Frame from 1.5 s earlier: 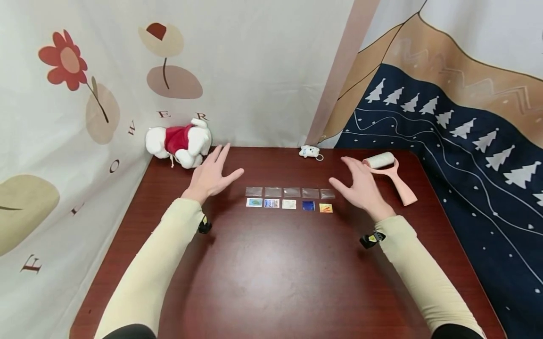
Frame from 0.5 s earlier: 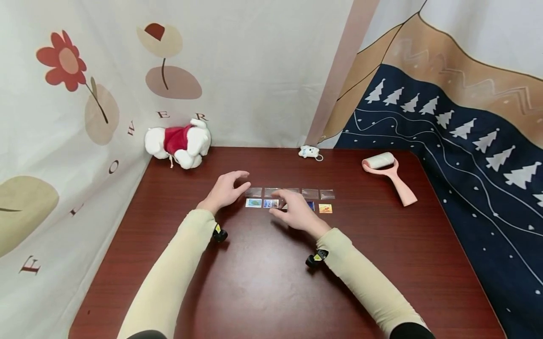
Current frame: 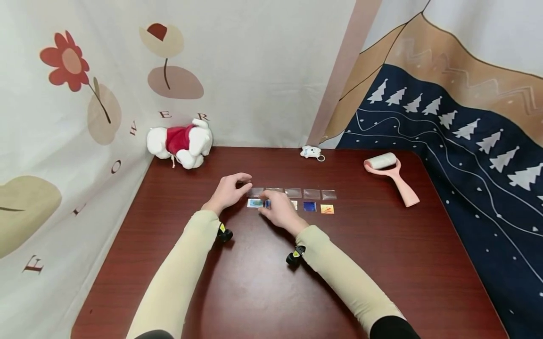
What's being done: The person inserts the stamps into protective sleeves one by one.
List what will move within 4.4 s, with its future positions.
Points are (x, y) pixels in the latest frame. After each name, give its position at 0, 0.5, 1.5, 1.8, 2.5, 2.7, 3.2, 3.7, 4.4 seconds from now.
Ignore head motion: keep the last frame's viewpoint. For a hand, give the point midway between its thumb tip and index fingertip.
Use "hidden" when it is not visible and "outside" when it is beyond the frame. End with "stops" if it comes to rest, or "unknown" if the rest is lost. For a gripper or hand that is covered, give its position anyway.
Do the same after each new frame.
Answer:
green and blue stamp: (255, 202) (255, 202) (253, 207) (255, 207) (274, 202) (279, 198) (290, 195) (292, 194) (293, 199)
clear plastic sleeve: (255, 192) (255, 192) (254, 189) (254, 191) (253, 194) (255, 194) (260, 198) (268, 201) (270, 201)
left hand: (244, 181) (247, 187) (248, 190) (247, 190) (246, 191) (248, 192) (256, 196) (264, 200) (265, 202)
right hand: (250, 203) (249, 202) (250, 210) (251, 210) (268, 205) (274, 201) (282, 200) stops

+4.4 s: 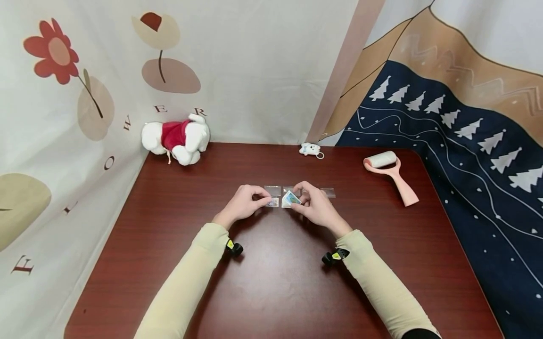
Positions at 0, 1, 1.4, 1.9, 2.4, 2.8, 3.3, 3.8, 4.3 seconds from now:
clear plastic sleeve: (269, 201) (271, 202) (272, 203) (273, 204) (275, 206) (277, 207) (277, 203) (280, 202) (281, 202)
left hand: (264, 200) (265, 201) (266, 201) (267, 203) (270, 204) (273, 203) stops

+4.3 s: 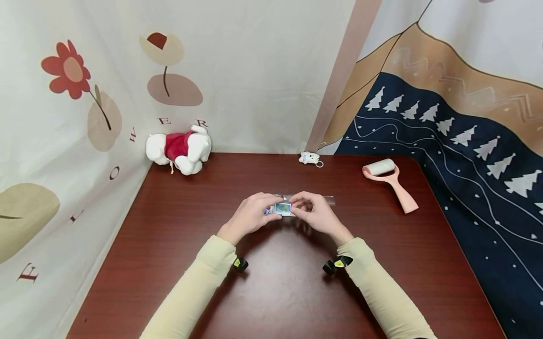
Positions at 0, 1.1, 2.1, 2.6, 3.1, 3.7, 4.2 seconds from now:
green and blue stamp: (283, 208) (283, 210) (276, 213) (260, 205) (251, 202) stops
clear plastic sleeve: (281, 208) (281, 210) (276, 213) (260, 205) (251, 202) stops
left hand: (275, 209) (276, 209) (267, 212) (253, 203) (242, 202) (245, 203) (247, 202)

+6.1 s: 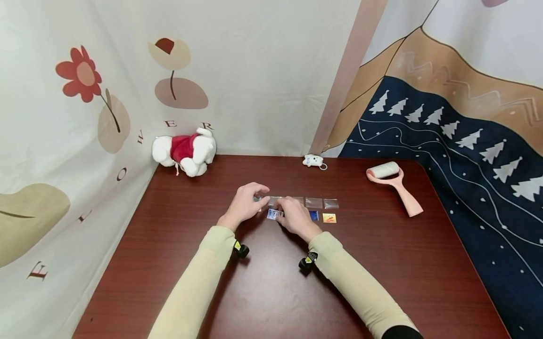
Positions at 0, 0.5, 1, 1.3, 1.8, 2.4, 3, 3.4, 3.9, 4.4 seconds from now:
blue and white patterned stamp: (273, 215) (275, 220) (279, 222) (281, 221) (289, 218) (296, 211) (298, 206) (297, 206) (294, 200) (292, 203)
left hand: (262, 195) (265, 194) (270, 198) (271, 199) (268, 200) (269, 196) (268, 199) (270, 205) (272, 208) (272, 209)
right hand: (268, 214) (270, 219) (275, 221) (277, 220) (284, 216) (291, 210) (294, 205) (292, 203) (289, 197) (287, 200)

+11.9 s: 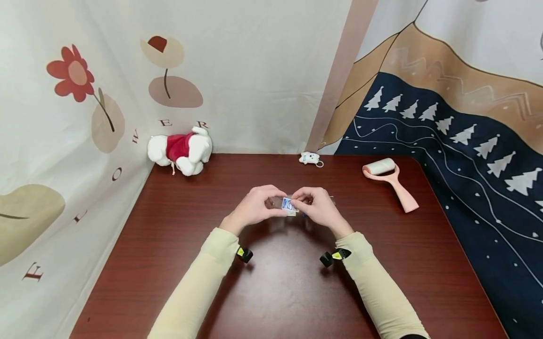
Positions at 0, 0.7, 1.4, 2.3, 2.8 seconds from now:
blue and white patterned stamp: (288, 204) (286, 199) (284, 201) (287, 209) (280, 197)
left hand: (280, 205) (273, 200) (282, 203) (279, 208) (271, 199)

